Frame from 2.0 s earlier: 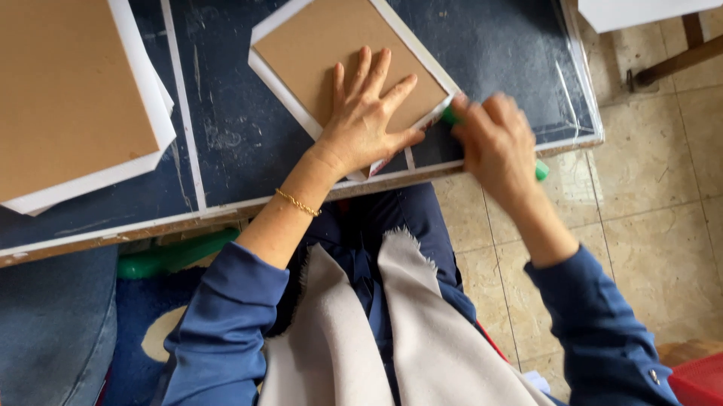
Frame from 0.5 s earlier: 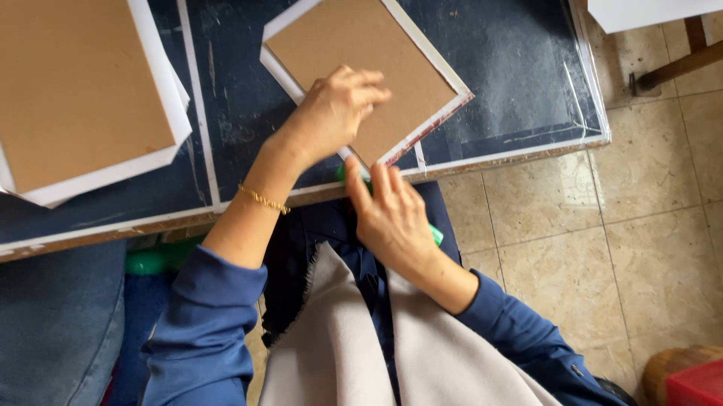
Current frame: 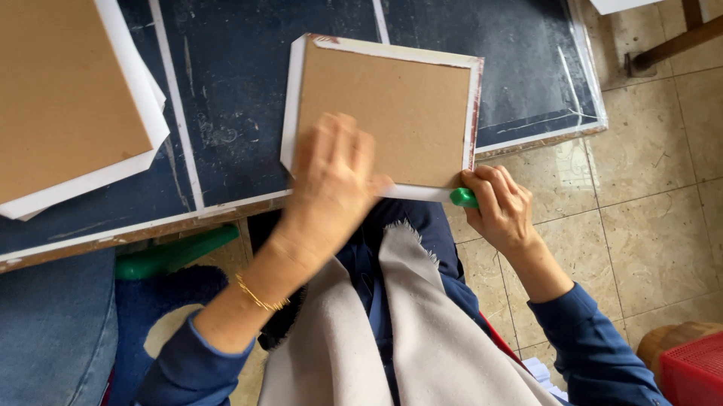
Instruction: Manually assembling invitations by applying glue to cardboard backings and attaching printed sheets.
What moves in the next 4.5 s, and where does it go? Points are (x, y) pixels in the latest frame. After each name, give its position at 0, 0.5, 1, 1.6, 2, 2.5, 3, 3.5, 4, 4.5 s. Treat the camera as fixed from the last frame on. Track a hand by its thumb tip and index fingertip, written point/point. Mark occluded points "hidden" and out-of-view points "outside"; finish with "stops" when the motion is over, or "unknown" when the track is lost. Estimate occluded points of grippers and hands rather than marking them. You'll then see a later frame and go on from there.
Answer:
green plastic folding tool: (488, 201) (512, 169) (516, 101) (445, 164) (431, 168) (493, 166) (521, 151) (491, 204) (502, 151) (478, 147)
cardboard-backed invitation: (384, 117) (370, 114) (369, 76) (367, 74) (368, 78) (394, 87) (393, 91) (398, 110) (379, 96) (366, 57)
left hand: (387, 183)/(360, 131) (431, 189)/(421, 160) (430, 127)/(421, 60) (368, 157)/(370, 116) (355, 136)/(369, 118) (315, 125)/(329, 105) (334, 182)/(344, 146) (378, 223)/(367, 146) (393, 194)/(375, 158) (407, 140)/(396, 81)
right hand: (461, 189)/(466, 176) (466, 164)/(488, 162) (484, 82)/(487, 62) (420, 134)/(419, 109) (407, 140)/(408, 120) (452, 157)/(454, 138) (481, 149)/(464, 139) (464, 191)/(460, 167) (446, 165)/(459, 147) (470, 118)/(460, 93)

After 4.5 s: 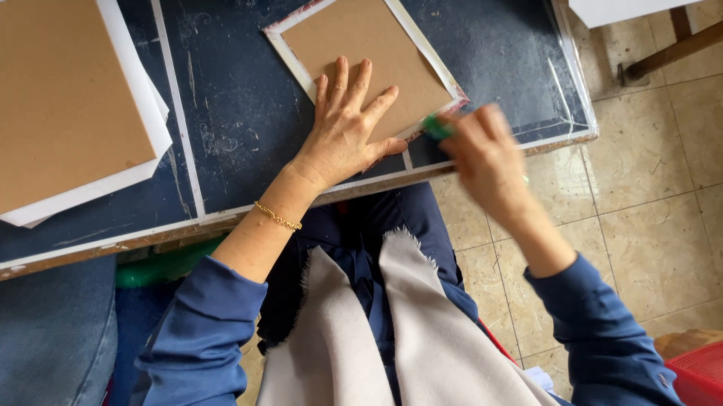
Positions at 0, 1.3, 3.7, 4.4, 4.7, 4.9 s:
green plastic folding tool: (474, 152) (405, 260) (530, 97) (531, 99) (494, 133) (490, 109)
cardboard-backed invitation: (365, 68) (433, 55) outside hidden hidden hidden
cardboard-backed invitation: (56, 92) (56, 92) hidden (351, 118) (357, 93) (356, 95)
left hand: (405, 147)/(395, 90) (404, 153)/(411, 121) unknown
right hand: (466, 125)/(456, 101) (381, 260)/(375, 254) (502, 77)/(514, 69) (510, 93)/(514, 63) (476, 127)/(476, 99) (456, 99)/(458, 70)

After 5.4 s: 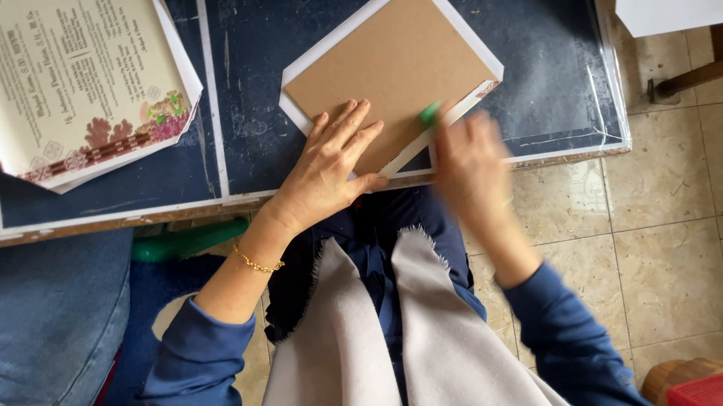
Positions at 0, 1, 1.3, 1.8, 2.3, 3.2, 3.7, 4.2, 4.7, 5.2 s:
green plastic folding tool: (463, 152) (488, 201) (507, 176) (519, 142) (523, 121) (502, 115) (507, 204) (504, 198) (530, 116) (471, 143)
cardboard-backed invitation: (391, 88) (408, 99) (392, 100) (387, 54) (384, 52) (380, 59) (375, 113) (378, 142) (380, 68) (371, 72)
left hand: (388, 180)/(381, 124) (413, 205)/(406, 151) (417, 190)/(415, 173) (460, 120)/(445, 64) (426, 144)/(429, 93) (378, 108)/(407, 104) (403, 64)/(381, 22) (386, 194)/(391, 180) (439, 113)/(414, 49) (396, 145)/(392, 84)
right hand: (446, 138)/(445, 112) (466, 189)/(459, 179) (470, 173)/(475, 168) (510, 118)/(503, 92) (492, 108)/(495, 74) (468, 111)/(474, 78) (457, 207)/(471, 163) (468, 194)/(471, 179) (502, 105)/(507, 80) (443, 116)/(440, 97)

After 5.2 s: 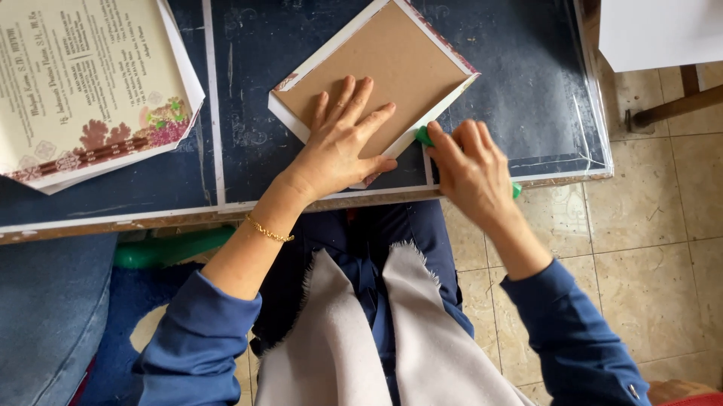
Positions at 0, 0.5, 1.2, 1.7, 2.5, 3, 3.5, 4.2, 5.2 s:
green plastic folding tool: (468, 162) (444, 165) (473, 189) (523, 185) (510, 190) (512, 164) (512, 149) (407, 230) (338, 130)
cardboard-backed invitation: (373, 90) (373, 86) (386, 94) (416, 117) (412, 118) (398, 73) (395, 72) (398, 62) (382, 108)
left hand: (395, 161)/(393, 103) (389, 171)/(385, 116) (313, 94)/(333, 77) (360, 203)/(368, 167) (427, 205)/(421, 171) (448, 139)/(435, 80) (408, 162)/(412, 111) (442, 139)/(441, 105) (325, 194)/(274, 120)
right hand: (441, 135)/(439, 118) (408, 147)/(406, 129) (434, 181)/(429, 158) (480, 187)/(470, 157) (464, 193)/(478, 176) (489, 139)/(487, 118) (483, 129)/(488, 103) (365, 220)/(363, 207) (308, 132)/(270, 99)

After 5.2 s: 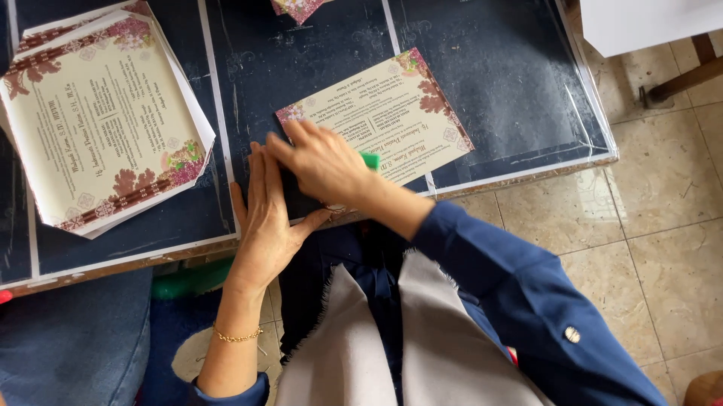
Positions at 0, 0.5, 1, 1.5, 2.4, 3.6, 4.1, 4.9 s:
green plastic folding tool: (337, 152) (495, 160) (462, 51) (527, 96) (528, 98) (541, 103) (570, 131) (500, 128)
cardboard-backed invitation: (376, 126) (369, 131) (378, 146) outside hidden hidden hidden hidden
cardboard-backed invitation: hidden hidden hidden hidden hidden hidden (388, 175) (374, 112)
small stack of unfolded invitation boards: (107, 122) (107, 122) (107, 122) (107, 122) (105, 93) hidden (133, 147) (133, 147)
left hand: (331, 213)/(276, 152) (355, 174)/(326, 116) (357, 159)/(335, 97) outside (80, 133)/(75, 109) unknown
right hand: (309, 157)/(271, 133) (453, 154)/(446, 137) (428, 42)/(433, 28) (495, 76)/(499, 60) (498, 78)/(503, 64) (520, 94)/(517, 64) (546, 112)/(551, 87) (461, 122)/(459, 94)

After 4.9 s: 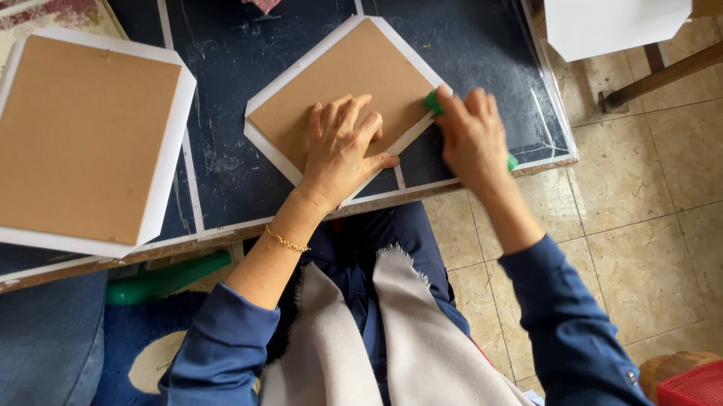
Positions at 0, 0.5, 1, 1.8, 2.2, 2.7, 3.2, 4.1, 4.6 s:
green plastic folding tool: (471, 132) (411, 194) (367, 276) (455, 144) (393, 230) (484, 212) (504, 114) (401, 193) (474, 214)
cardboard-backed invitation: (348, 111) (346, 104) (350, 111) (346, 109) (345, 115) (363, 148) (350, 95) (346, 76) (375, 142)
left hand: (403, 159)/(373, 140) (361, 187)/(354, 142) (441, 118)/(417, 68) (390, 93)/(407, 76) (336, 100)/(327, 69) (390, 223)/(387, 199) (421, 160)/(394, 114) (353, 116)/(377, 102) (363, 192)/(331, 151)
right hand: (434, 124)/(432, 97) (386, 172)/(380, 149) (336, 274)/(322, 258) (429, 139)/(423, 109) (354, 238)/(352, 201) (440, 215)/(440, 190) (468, 125)/(478, 96) (380, 187)/(369, 158) (449, 208)/(453, 194)

